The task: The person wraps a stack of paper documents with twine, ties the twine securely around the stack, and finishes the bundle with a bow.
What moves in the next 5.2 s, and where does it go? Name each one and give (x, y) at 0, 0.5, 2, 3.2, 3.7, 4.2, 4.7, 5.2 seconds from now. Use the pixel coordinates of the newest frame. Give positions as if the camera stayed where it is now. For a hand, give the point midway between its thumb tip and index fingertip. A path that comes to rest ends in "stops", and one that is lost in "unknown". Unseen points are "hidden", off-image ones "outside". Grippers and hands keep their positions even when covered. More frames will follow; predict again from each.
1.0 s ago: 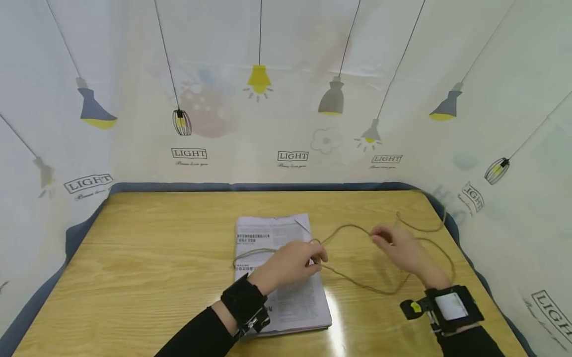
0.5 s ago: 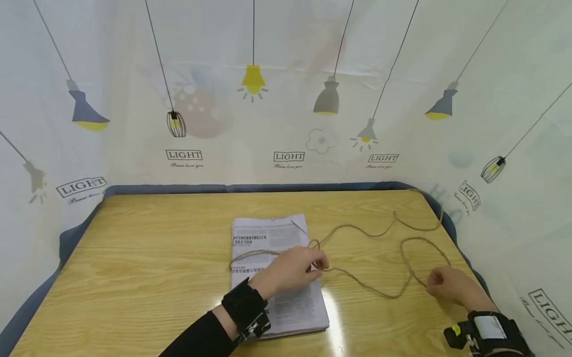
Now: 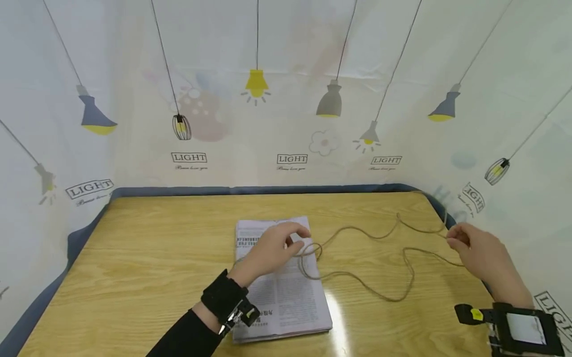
length of tan twine: (310, 254) (303, 255) (282, 254) (283, 260) (278, 255) stops
left hand: (307, 237) (268, 233) (259, 249) (251, 255) (170, 278) (135, 278) (234, 273) (172, 279)
right hand: (440, 236) (357, 184) (266, 252) (346, 238) (361, 230) (358, 234) (315, 246) (319, 241)

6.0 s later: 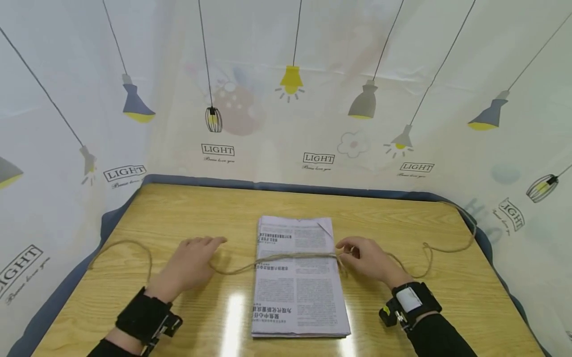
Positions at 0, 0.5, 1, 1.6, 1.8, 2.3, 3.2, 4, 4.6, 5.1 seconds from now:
stack of folded newspapers: (299, 273) (299, 273) (299, 273) (304, 273) (304, 273) (306, 273) (306, 274) (308, 264) (305, 265) (302, 270)
left hand: (224, 253) (263, 258) (221, 259) (240, 264) (256, 268) (277, 277) (273, 288) (255, 233) (259, 254) (245, 254)
right hand: (337, 248) (339, 246) (340, 245) (346, 249) (346, 248) (343, 236) (341, 228) (357, 265) (353, 268) (358, 269)

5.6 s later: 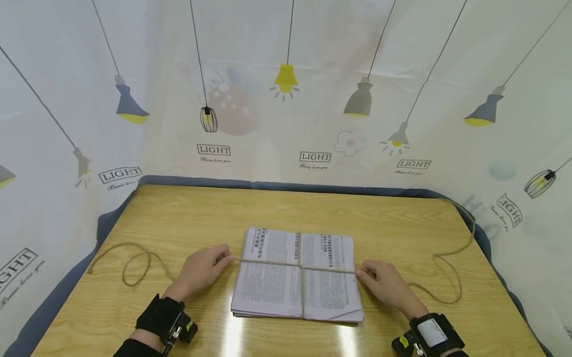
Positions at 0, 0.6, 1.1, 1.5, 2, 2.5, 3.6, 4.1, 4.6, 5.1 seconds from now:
stack of folded newspapers: (298, 273) (297, 273) (298, 273) (297, 274) (297, 278) (297, 278) (300, 266) (305, 258) (299, 272) (299, 272)
left hand: (235, 258) (238, 259) (243, 258) (244, 259) (244, 259) (248, 254) (246, 243) (248, 244) (240, 267) (226, 260)
right hand: (357, 272) (353, 274) (348, 263) (348, 265) (346, 271) (344, 266) (350, 252) (354, 245) (351, 265) (359, 272)

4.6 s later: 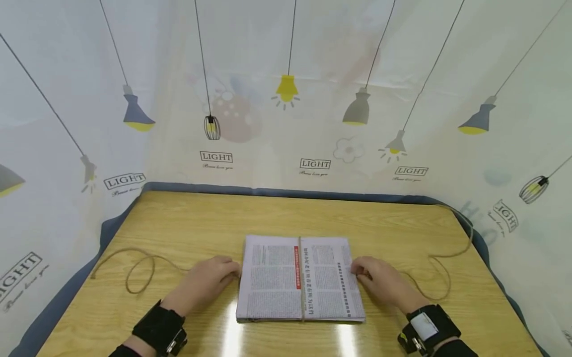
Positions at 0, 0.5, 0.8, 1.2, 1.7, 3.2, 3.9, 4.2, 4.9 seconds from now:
left hand: (242, 271) (227, 265) (221, 263) (219, 261) (227, 265) (165, 273) (195, 237) (220, 209) (307, 217)
right hand: (351, 270) (359, 276) (361, 274) (361, 272) (359, 268) (360, 266) (360, 264) (346, 257) (311, 212)

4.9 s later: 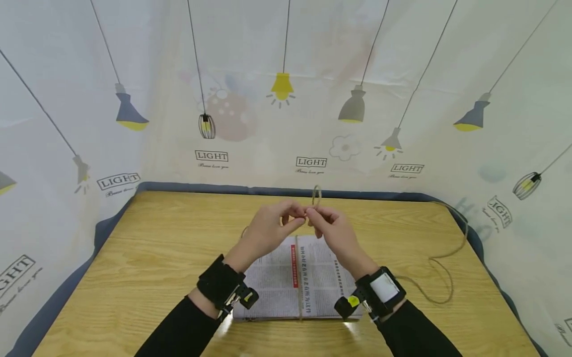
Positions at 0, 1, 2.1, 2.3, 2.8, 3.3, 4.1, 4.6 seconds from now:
left hand: (303, 216) (266, 232) (283, 248) (287, 249) (287, 253) (288, 256) (288, 252) (285, 247)
right hand: (307, 211) (369, 190) (388, 195) (403, 206) (409, 232) (415, 253) (429, 256) (434, 253)

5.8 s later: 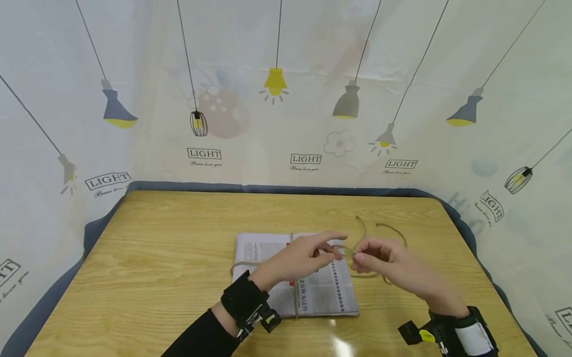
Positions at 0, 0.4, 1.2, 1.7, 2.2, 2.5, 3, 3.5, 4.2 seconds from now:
left hand: (339, 242) (336, 253) (313, 231) (291, 232) (270, 226) (270, 229) (277, 242) (282, 244) (284, 249)
right hand: (354, 253) (344, 249) (341, 201) (308, 218) (305, 227) (305, 250) (298, 261) (294, 270) (298, 268)

